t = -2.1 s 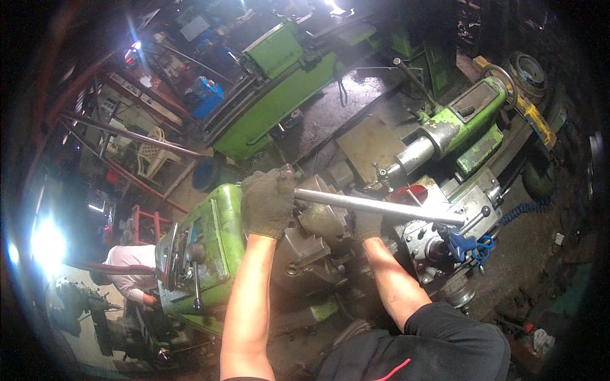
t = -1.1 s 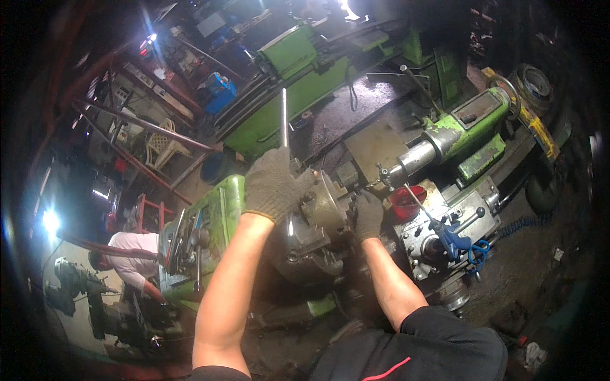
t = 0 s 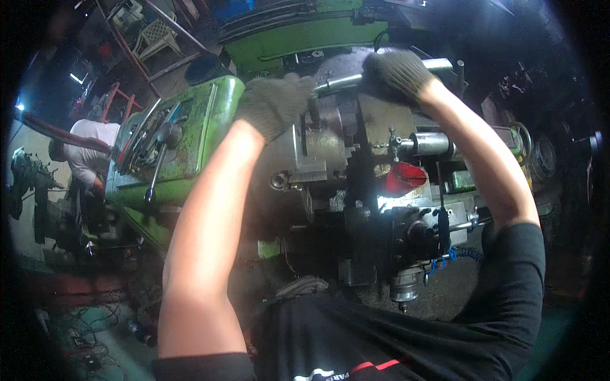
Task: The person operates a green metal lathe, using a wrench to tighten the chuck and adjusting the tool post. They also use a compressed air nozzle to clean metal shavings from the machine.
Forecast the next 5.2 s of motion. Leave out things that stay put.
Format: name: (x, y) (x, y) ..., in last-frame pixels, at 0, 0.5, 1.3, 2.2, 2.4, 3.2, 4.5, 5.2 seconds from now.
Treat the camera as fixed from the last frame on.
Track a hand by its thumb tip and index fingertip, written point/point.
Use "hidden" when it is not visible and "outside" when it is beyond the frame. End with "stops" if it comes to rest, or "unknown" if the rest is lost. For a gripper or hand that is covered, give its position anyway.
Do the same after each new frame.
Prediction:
long steel extension pipe: (391, 72) (387, 78) (427, 124) (396, 142) (391, 131) (358, 58) (343, 45) (366, 50)
T-handle chuck wrench: (313, 97) (321, 90) (341, 99) (337, 103) (325, 101) (307, 100) (301, 95) (309, 86)
left hand: (303, 93)/(301, 87) (337, 100)/(307, 98) (327, 94)/(326, 89) (329, 87)/(324, 84) (316, 90)/(312, 87) (306, 109)/(297, 102) (288, 98)/(268, 97) (293, 87)/(278, 85)
right hand: (361, 83)/(373, 73) (429, 77)/(446, 71) (447, 152)/(472, 157) (423, 187)/(445, 194) (435, 172)/(443, 170) (346, 69)/(345, 48) (380, 44)/(385, 28) (403, 55)/(416, 44)

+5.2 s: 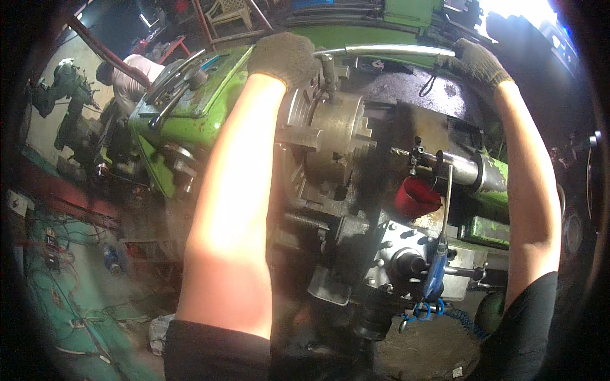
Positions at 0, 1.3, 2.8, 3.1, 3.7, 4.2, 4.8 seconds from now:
long steel extension pipe: (400, 49) (404, 63) (189, 246) (201, 229) (191, 215) hidden hidden
T-handle chuck wrench: (328, 67) (329, 73) (239, 266) (251, 239) hidden hidden hidden
round steel lathe chuck: (313, 138) (313, 138) (313, 138) (313, 138) (313, 138) (313, 138) (285, 129)
left hand: (309, 62)/(299, 60) (315, 67)/(307, 67) (229, 260)/(231, 254) (238, 235)/(242, 235) (234, 231)/(223, 223) (235, 139)/(223, 111) (307, 65)/(304, 73)
right hand: (437, 58)/(455, 54) (442, 76)/(466, 72) (487, 225)/(500, 223) (494, 223)/(510, 223) (488, 217)/(498, 220) (428, 352)/(431, 353) (351, 365)/(359, 364)

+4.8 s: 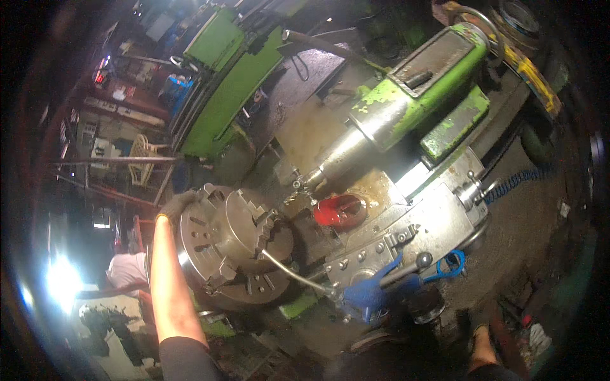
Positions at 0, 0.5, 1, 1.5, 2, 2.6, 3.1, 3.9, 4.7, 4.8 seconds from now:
round steel lathe chuck: (234, 243) (237, 253) (227, 249) (244, 232) (230, 234) (230, 241) (229, 249) stops
steel gear lever with black knob: (162, 306) (162, 306) (162, 306) (162, 306) (162, 306) (162, 306) (162, 306) (179, 266) stops
left hand: (194, 196)/(200, 199) (179, 219)/(173, 216) (209, 277)/(178, 280) (310, 293)/(277, 298) (206, 277)/(172, 274) (250, 283)/(194, 280) (186, 298)/(164, 298) (180, 291)/(175, 292) (329, 305)/(336, 306) (328, 304)/(335, 304)
right hand: (469, 314)/(476, 306) (478, 295)/(485, 290) (494, 269)/(501, 264) (497, 192)/(506, 174) (389, 197)/(415, 180) (399, 186)/(422, 180) (410, 175)/(431, 164) (405, 170)/(431, 155) (420, 175)/(442, 168) (417, 176)/(440, 170)

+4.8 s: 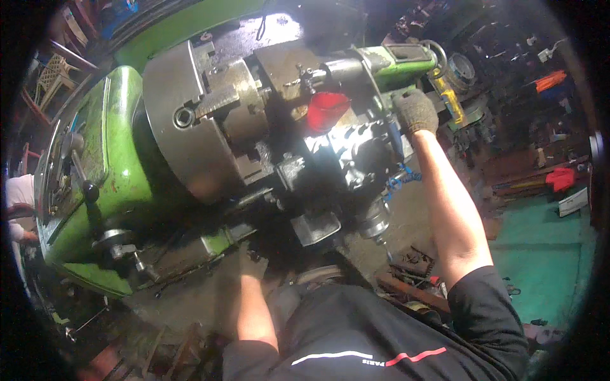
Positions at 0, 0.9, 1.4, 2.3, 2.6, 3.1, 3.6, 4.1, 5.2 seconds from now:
blue air blow gun with coiled hose: (395, 135) (377, 129) (464, 131) (438, 246) (447, 217) (433, 204) (443, 236) (459, 248) (485, 203)
left hand: (244, 243)/(251, 244) (254, 282)/(258, 280) (281, 246)/(279, 247) (338, 282)/(336, 283) (348, 302)/(346, 303) (363, 309)/(361, 308) (343, 311)/(341, 308) (324, 313)/(322, 311) (344, 316)/(344, 316)
right hand: (398, 92)/(404, 99) (357, 148)/(366, 117) (428, 148)/(435, 105) (442, 224)/(444, 227) (420, 209)/(422, 211) (433, 209)/(435, 211) (443, 231)/(444, 233) (447, 243)/(445, 248) (485, 209)/(486, 205)

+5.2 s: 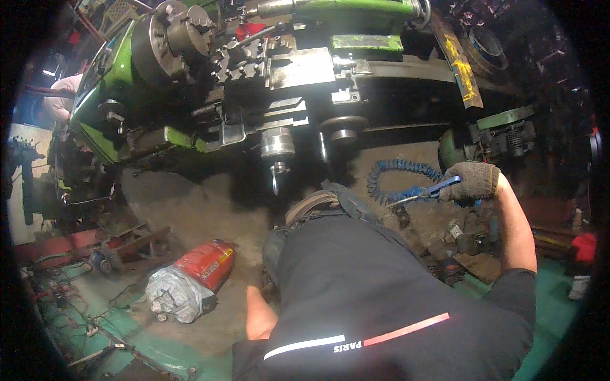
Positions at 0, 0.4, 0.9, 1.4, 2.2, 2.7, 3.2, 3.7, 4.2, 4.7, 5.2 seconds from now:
blue air blow gun with coiled hose: (443, 185) (449, 188) (452, 193) (445, 172) (462, 127) (381, 156) (376, 164) (382, 168) (375, 165) (373, 167) (396, 139)
left hand: (264, 267)/(266, 269) (270, 262)/(273, 264) (279, 251)/(282, 254) (278, 243)/(281, 245) (327, 264)/(324, 261) (313, 246)/(312, 243) (283, 241)/(283, 240) (304, 224)/(298, 225) (326, 245)/(320, 246) (357, 248)/(350, 247) (356, 228)/(346, 227)
right hand: (442, 196)/(451, 195) (448, 199)/(458, 193) (453, 195)/(452, 197) (450, 175)/(446, 178) (466, 134)/(465, 132) (391, 163)/(384, 152) (380, 171)/(379, 161) (381, 175)/(394, 165) (384, 164)/(385, 165) (388, 155)/(390, 151) (414, 134)/(416, 131)

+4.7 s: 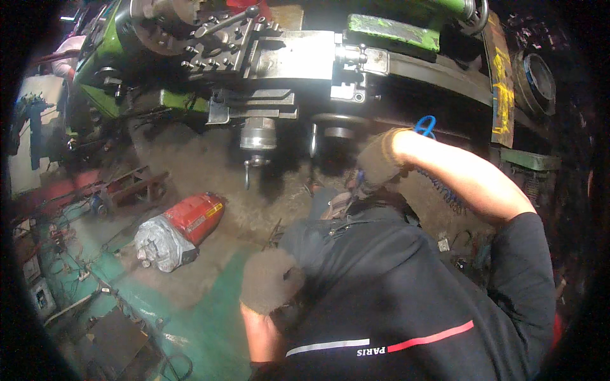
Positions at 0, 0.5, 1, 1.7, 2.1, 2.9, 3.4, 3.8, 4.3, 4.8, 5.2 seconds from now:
blue air blow gun with coiled hose: (359, 179) (393, 160) (326, 161) (413, 144) (319, 49) (218, 32) stops
small red-handled brush: hidden hidden hidden hidden hidden hidden (250, 5) (251, 3) (246, 7) outside outside
left hand: (300, 275)/(295, 270) (301, 260)/(294, 254) (287, 259)/(283, 254) (254, 209)/(248, 210) (249, 189)/(246, 191) (188, 74)/(186, 73) (210, 65)/(205, 57) (223, 85)/(213, 81) (205, 45)/(210, 48) (212, 35)/(211, 36) (217, 31)/(214, 33)
right hand: (375, 177)/(382, 170) (411, 168)/(417, 161) (361, 174)/(343, 173) (404, 163)/(408, 148) (282, 74)/(291, 22) outside (261, 3)/(268, 3) (268, 0)/outside (259, 7)/(264, 7) outside outside

